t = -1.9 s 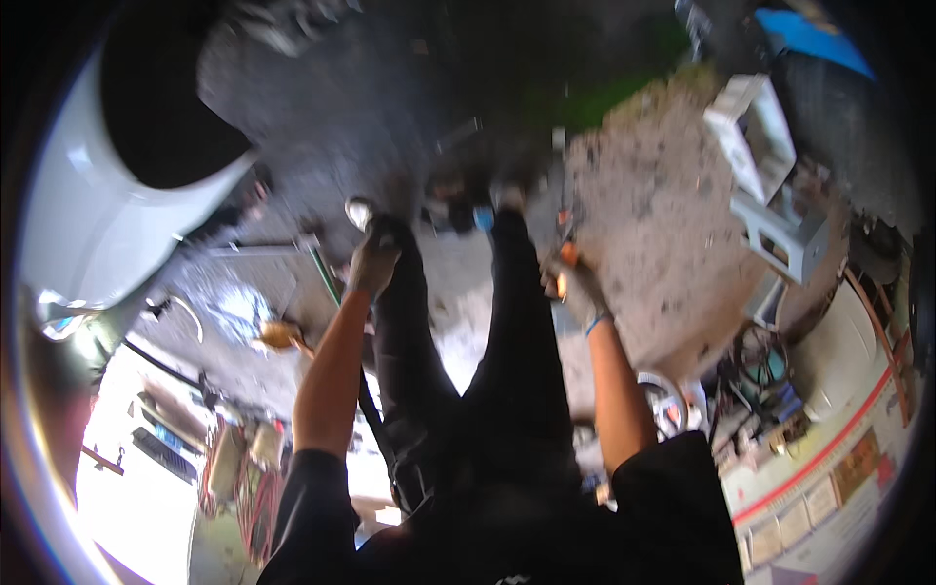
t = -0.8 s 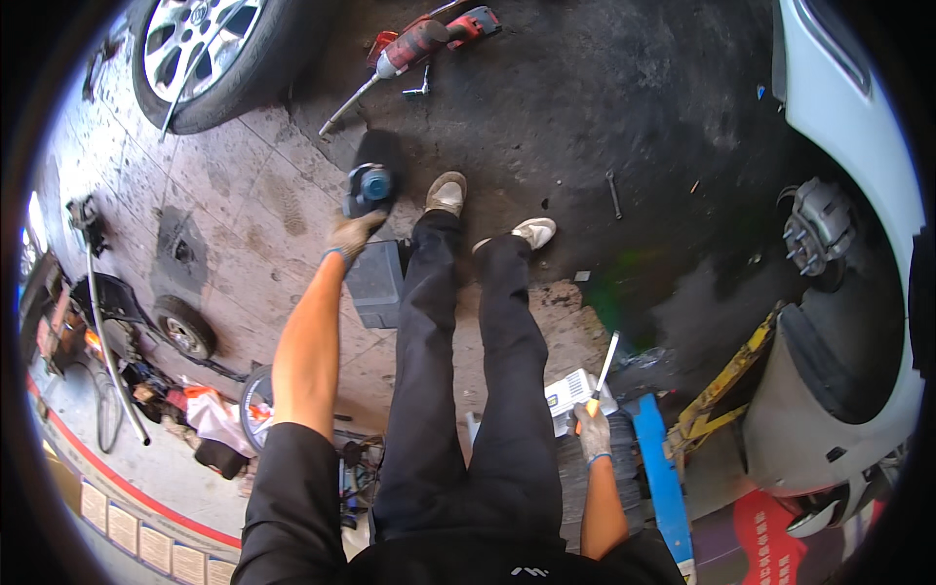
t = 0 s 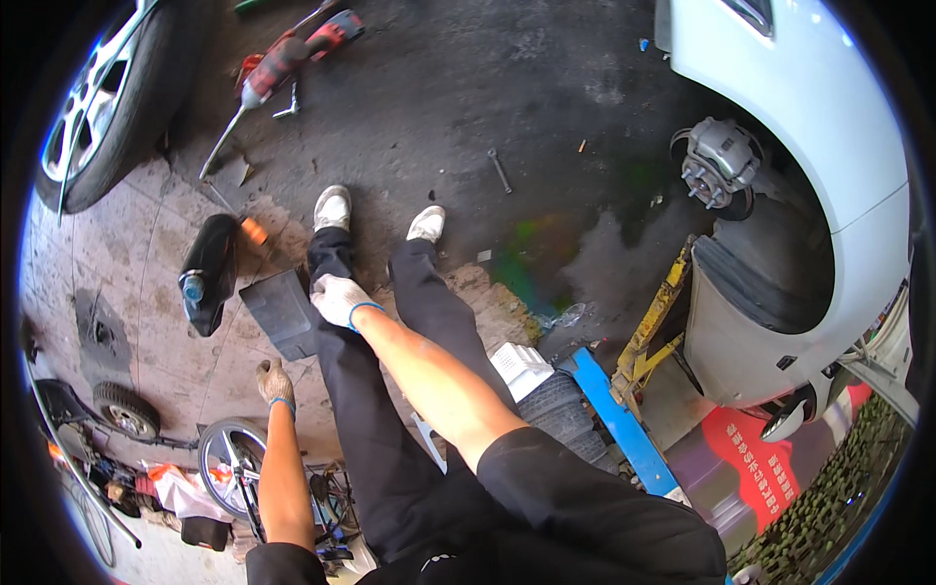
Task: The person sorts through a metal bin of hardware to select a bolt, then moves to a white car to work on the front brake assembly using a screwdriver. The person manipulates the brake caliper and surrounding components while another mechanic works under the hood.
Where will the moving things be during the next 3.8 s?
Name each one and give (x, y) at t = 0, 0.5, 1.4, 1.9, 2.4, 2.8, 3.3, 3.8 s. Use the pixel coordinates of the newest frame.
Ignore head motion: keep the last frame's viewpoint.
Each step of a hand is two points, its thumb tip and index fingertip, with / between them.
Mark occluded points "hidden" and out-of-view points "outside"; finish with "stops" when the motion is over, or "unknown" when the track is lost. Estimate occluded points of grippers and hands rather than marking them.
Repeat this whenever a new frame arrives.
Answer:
steel combination wrench: (500, 171) (498, 162) (373, 146) hidden hidden hidden hidden hidden
small metal socket wrench: (290, 102) (293, 100) (281, 238) stops
red cordless impact wrench with extension: (281, 63) (281, 63) (281, 63) (281, 63) (275, 58) (243, 77) (117, 193) (83, 200)
left hand: (272, 354)/(264, 358) (287, 130)/(274, 121) (288, 262)/(280, 259) (332, 301)/(328, 298) (270, 71)/(294, 73) (253, 110)/(268, 107) (143, 214)/(155, 210) (146, 243)/(159, 241)
right hand: (315, 292)/(321, 285) (504, 182)/(507, 171) (384, 161)/(385, 152) (406, 216)/(406, 208) (636, 257)/(637, 264) (657, 254)/(655, 264) (644, 262)/(641, 268) (427, 76)/(429, 81)

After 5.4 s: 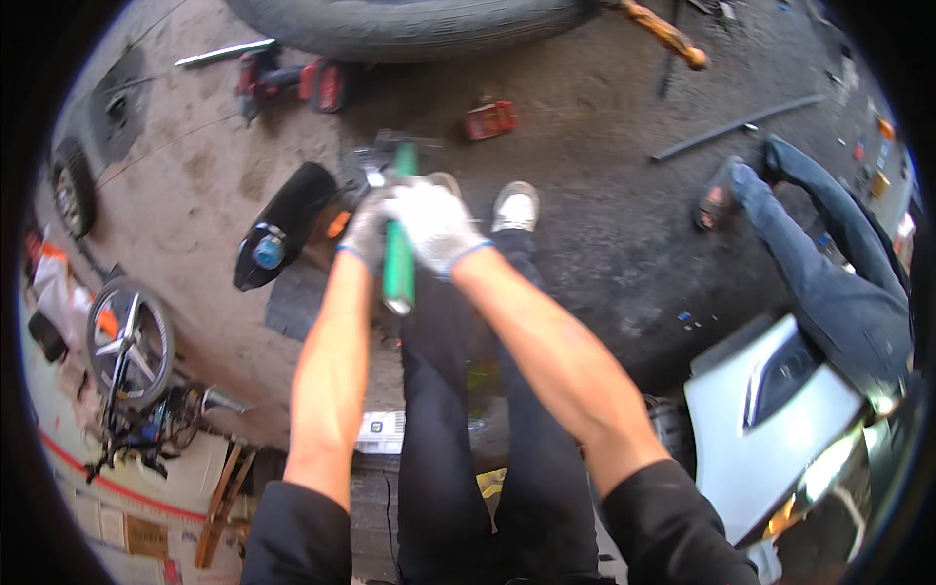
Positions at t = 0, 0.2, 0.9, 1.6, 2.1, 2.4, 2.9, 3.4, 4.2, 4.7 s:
green-handled hammer: (401, 219) (361, 181) (243, 55) stops
red-handled ratchet: (373, 175) (347, 156) (405, 118) hidden hidden hidden hidden hidden hidden hidden
long black rubber hose: (736, 124) (736, 124) (736, 124) (737, 126) (871, 179) (884, 202) hidden hidden hidden hidden
T-handle socket wrench: (667, 70) (667, 70) (667, 70) (662, 32) hidden hidden hidden outside hidden hidden
left hand: (398, 196)/(403, 195) (357, 167)/(373, 173) (544, 148)/(529, 147) (642, 75)/(633, 78) (815, 84)/(817, 76) unknown
right hand: (393, 225)/(388, 223) (325, 255)/(317, 243) (662, 151)/(667, 161) (671, 144)/(667, 147) (876, 238)/(856, 221) (905, 221)/(901, 206) unknown

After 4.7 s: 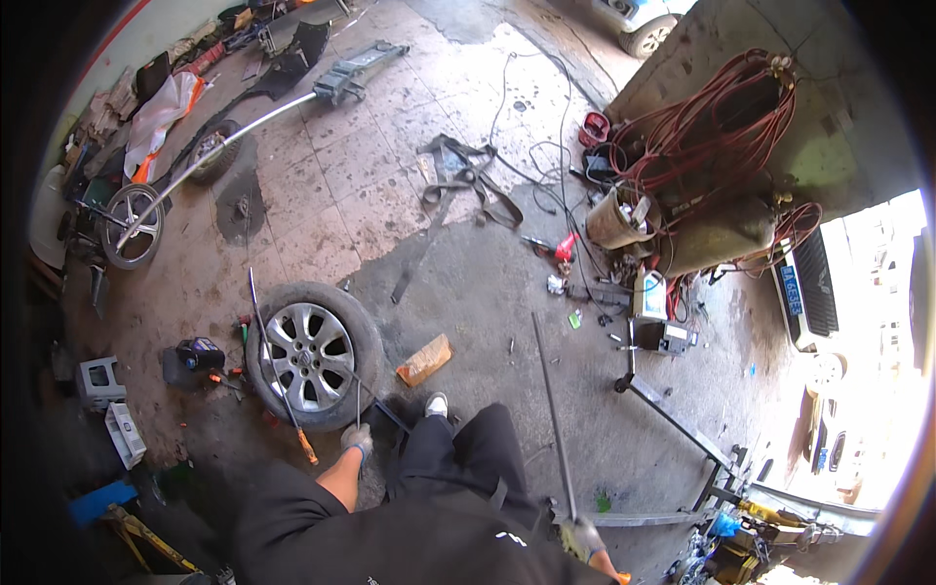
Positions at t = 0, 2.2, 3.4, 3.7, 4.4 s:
wooden block: (424, 360) (423, 363) (421, 349) (432, 277) (464, 212)
thin metal hex key: (435, 412) (435, 412) (435, 400) (441, 314) hidden
left hand: (365, 424)/(364, 431) (624, 354)/(623, 353) (603, 321)/(600, 320) (568, 381)/(565, 380) (472, 459)/(469, 460)
right hand: (558, 516)/(561, 523) (445, 361)/(446, 356) (448, 382)/(441, 376) (454, 285)/(453, 280) (336, 365)/(327, 348)

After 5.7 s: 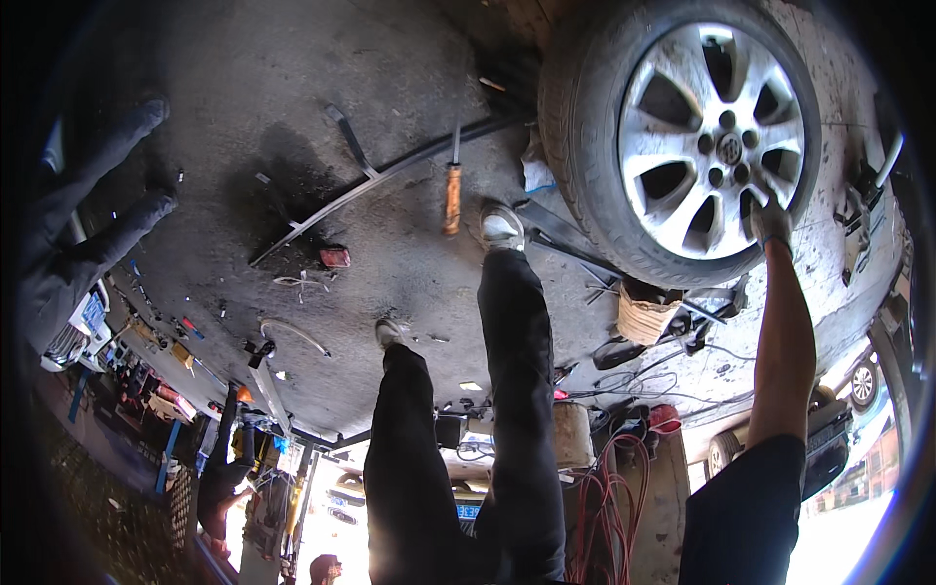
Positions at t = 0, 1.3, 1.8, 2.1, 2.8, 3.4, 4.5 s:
long orange-handled pry screwdriver: (455, 154) (490, 267) (658, 361) (645, 283) (729, 287) (729, 287) hidden
car wheel with silver alloy rim: (709, 143) (703, 147) (703, 147) (703, 147) (703, 147) (720, 141) (839, 237)
left hand: (341, 475)/(339, 465) (492, 361)/(493, 333) (593, 357)/(607, 338) (480, 312)/(480, 300) (485, 215)/(490, 222) outside/(561, 16) (737, 264)/(728, 270)
right hand: (750, 201)/(765, 188) (466, 330)/(478, 281) (608, 367)/(595, 368) (610, 265)/(603, 271) (566, 278)/(564, 278) (501, 145)/(508, 155) (710, 285)/(705, 265)

